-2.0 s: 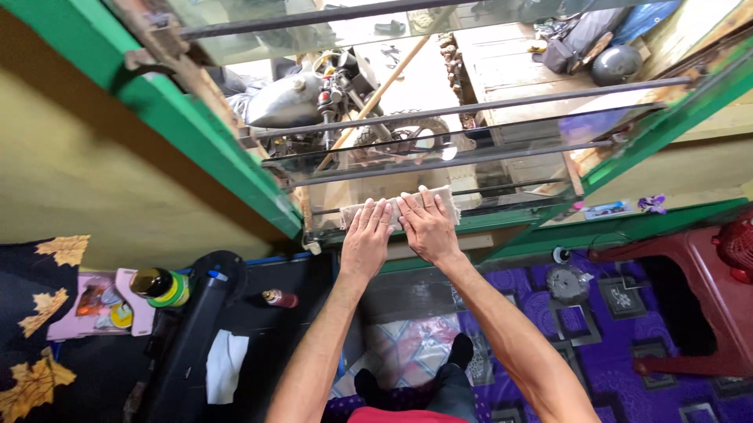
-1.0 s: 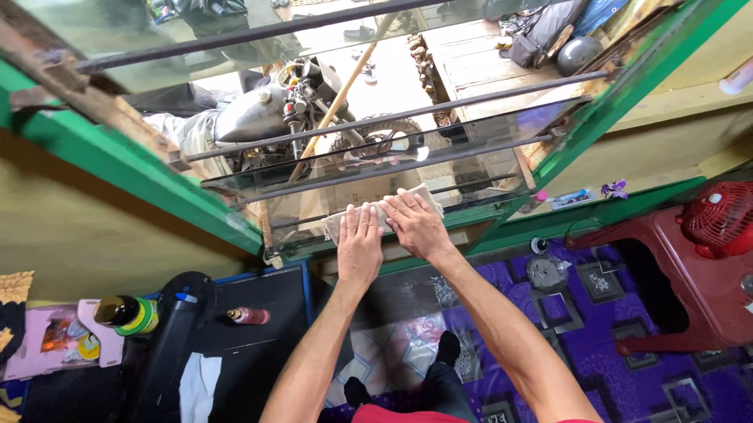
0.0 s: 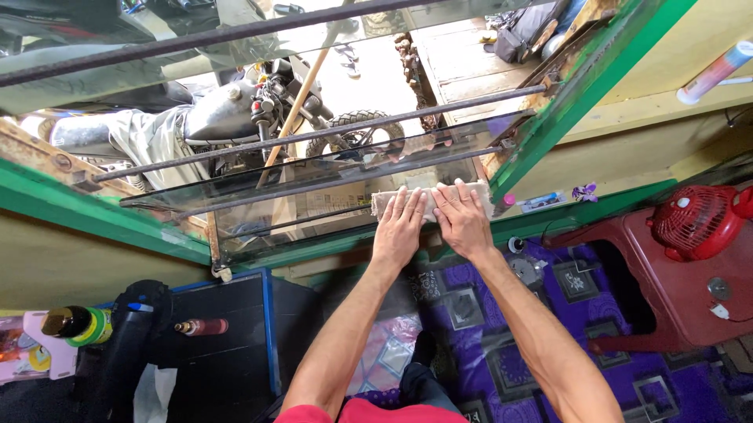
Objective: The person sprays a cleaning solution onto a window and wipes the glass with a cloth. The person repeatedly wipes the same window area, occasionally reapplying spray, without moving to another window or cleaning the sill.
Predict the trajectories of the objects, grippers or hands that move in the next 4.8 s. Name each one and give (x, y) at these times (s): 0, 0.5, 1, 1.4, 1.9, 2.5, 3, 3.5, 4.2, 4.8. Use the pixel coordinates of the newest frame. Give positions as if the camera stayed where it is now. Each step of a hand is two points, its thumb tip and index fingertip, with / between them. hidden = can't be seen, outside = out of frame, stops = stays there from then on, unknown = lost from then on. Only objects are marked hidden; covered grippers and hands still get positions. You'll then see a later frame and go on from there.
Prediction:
beige folded cloth: (431, 202) (384, 210) (329, 219) (303, 222) (303, 213) (306, 232) (314, 210) (320, 211) (329, 220) (350, 202)
left hand: (427, 219)/(425, 194) (377, 226)/(375, 202) (322, 235)/(318, 212) (298, 237)/(292, 214) (301, 226)/(294, 203) (302, 248)/(297, 225) (312, 225)/(305, 201) (318, 226)/(313, 203) (328, 235)/(322, 211) (346, 217)/(342, 193)
right hand: (434, 211)/(432, 190) (385, 218)/(383, 197) (330, 225)/(326, 206) (307, 227)/(302, 207) (307, 217)/(302, 196) (309, 239)/(304, 217) (319, 216)/(314, 196) (324, 216)/(321, 196) (334, 224)/(332, 206) (354, 205)/(351, 187)

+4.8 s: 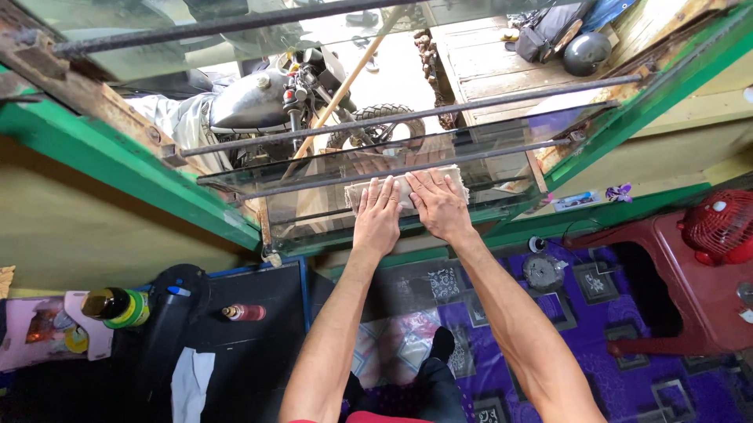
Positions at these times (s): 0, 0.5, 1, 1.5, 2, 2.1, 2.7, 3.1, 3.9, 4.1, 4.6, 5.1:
beige folded cloth: (406, 192) (411, 209) (426, 190) (431, 195) (437, 214) (442, 209) (460, 182) (458, 203) (478, 190) (484, 184) (479, 191) (469, 201)
left hand: (401, 207)/(397, 183) (405, 224)/(404, 200) (420, 204)/(419, 180) (423, 210)/(424, 187) (431, 229)/(432, 206) (435, 225)/(437, 201) (452, 197)/(453, 173) (448, 216)/(451, 193) (472, 206)/(474, 179) (477, 200)/(478, 174) (471, 203)/(474, 180) (461, 215)/(465, 192)
right hand: (412, 195)/(407, 176) (416, 214)/(414, 194) (432, 193)/(429, 174) (437, 202)/(435, 181) (444, 220)/(444, 200) (448, 215)/(448, 196) (467, 185)/(466, 167) (462, 208)/(464, 187) (485, 195)/(484, 176) (491, 188)/(489, 170) (485, 194)/(486, 172) (474, 206)/(477, 184)

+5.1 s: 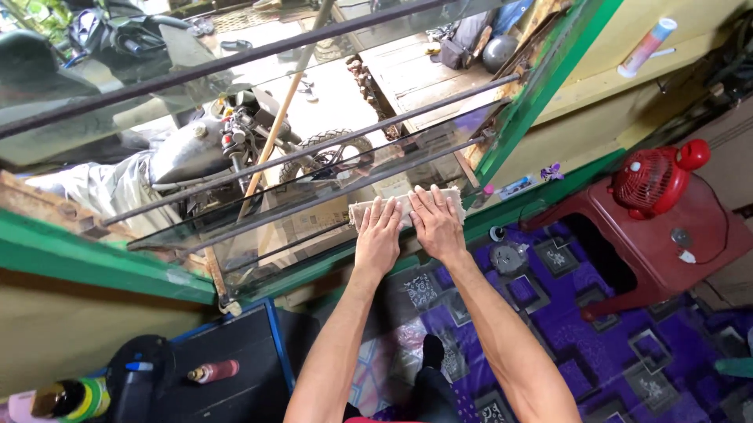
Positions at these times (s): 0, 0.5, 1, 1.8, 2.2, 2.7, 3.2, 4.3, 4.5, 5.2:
beige folded cloth: (406, 211) (413, 193) (411, 197) (392, 227) (396, 202) (393, 209) (384, 233) (372, 211) (372, 210) (368, 232)
tinted glass louver slat: (324, 182) (324, 182) (324, 182) (324, 182) (324, 182) (324, 182) (324, 182) (324, 182) (324, 182) (339, 188)
left hand: (402, 225)/(401, 203) (406, 205)/(404, 183) (408, 210)/(405, 190) (389, 241)/(387, 220) (390, 214)/(386, 193) (389, 223)/(387, 201) (381, 248)/(379, 227) (370, 231)/(363, 207) (364, 227)/(359, 210) (287, 195)/(289, 197)
right hand: (411, 215)/(410, 194) (416, 195)/(413, 177) (416, 200)/(412, 180) (397, 231)/(395, 210) (398, 204)/(396, 185) (396, 212)/(393, 191) (389, 236)/(388, 216) (374, 216)/(373, 196) (373, 216)/(373, 201) (372, 173)/(372, 157)

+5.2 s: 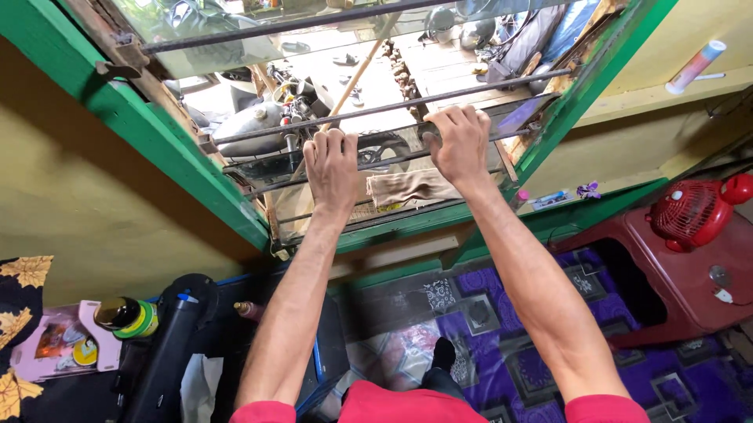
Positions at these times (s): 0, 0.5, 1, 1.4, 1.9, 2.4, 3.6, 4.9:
beige folded cloth: (418, 186) (418, 186) (420, 179) (421, 178) (379, 200) (340, 210) (461, 167) (340, 207)
left hand: (347, 143)/(349, 145) (375, 160)/(372, 152) (409, 196)/(407, 174) (417, 194)/(408, 169) (378, 215)/(367, 190) (339, 224)/(328, 202) (457, 183)/(454, 160) (341, 221)/(333, 201)
right hand: (425, 137)/(428, 121) (429, 147)/(432, 134) (432, 185)/(438, 166) (428, 184)/(430, 163) (386, 205)/(387, 183) (347, 214)/(344, 192) (469, 171)/(467, 152) (349, 210)/(345, 190)

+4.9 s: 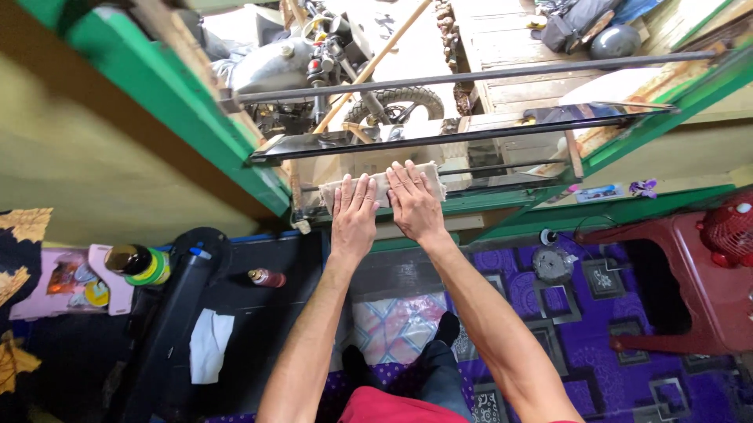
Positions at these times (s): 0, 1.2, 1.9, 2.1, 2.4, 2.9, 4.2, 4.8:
beige folded cloth: (382, 189) (534, 174) (453, 180) (448, 181) (446, 182) stops
small pink spray bottle: (267, 277) (267, 277) (267, 277) (267, 277) (267, 277) (267, 277) (309, 279) (384, 247)
left hand: (379, 203)/(373, 180) (533, 186)/(535, 161) (447, 194)/(446, 170) (444, 195)/(442, 172) (422, 208)/(415, 182) (296, 245)/(290, 231) (297, 248)/(287, 240) (370, 201)/(373, 194)
right hand: (389, 192)/(387, 169) (545, 175)/(549, 154) (459, 183)/(459, 160) (454, 184)/(454, 162) (426, 191)/(425, 166) (314, 250)/(304, 237) (281, 271)/(274, 240) (367, 229)/(370, 187)

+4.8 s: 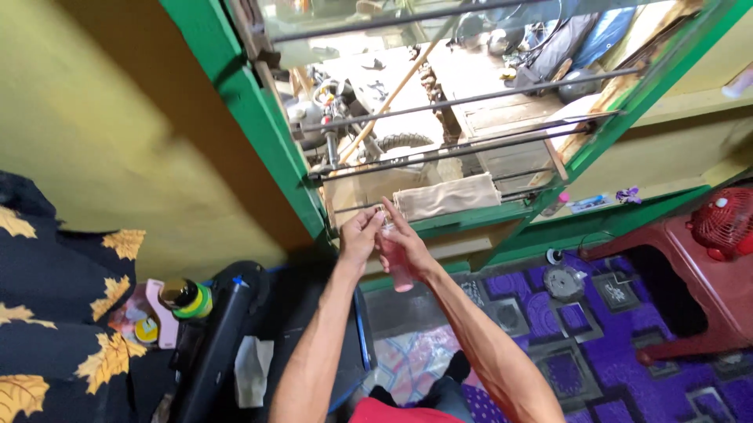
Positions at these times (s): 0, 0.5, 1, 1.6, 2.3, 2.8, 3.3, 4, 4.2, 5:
small pink spray bottle: (397, 256) (400, 243) (378, 229) (421, 216) (466, 209) (493, 204) (459, 210) (385, 233) (375, 241) (329, 286)
left hand: (381, 215)/(382, 210) (369, 224)/(362, 218) (348, 242)/(330, 220) (386, 225)/(373, 199) (431, 215)/(420, 187) (447, 213)/(438, 184) (419, 221)/(406, 191) (358, 245)/(341, 221) (341, 250)/(328, 227) (301, 297)/(293, 280)
right hand: (383, 233)/(381, 200) (379, 235)/(379, 198) (367, 221)/(355, 193) (413, 202)/(412, 175) (462, 191)/(468, 162) (495, 188)/(505, 160) (452, 196)/(457, 167) (369, 221)/(363, 193) (359, 233)/(355, 207) (316, 296)/(316, 277)

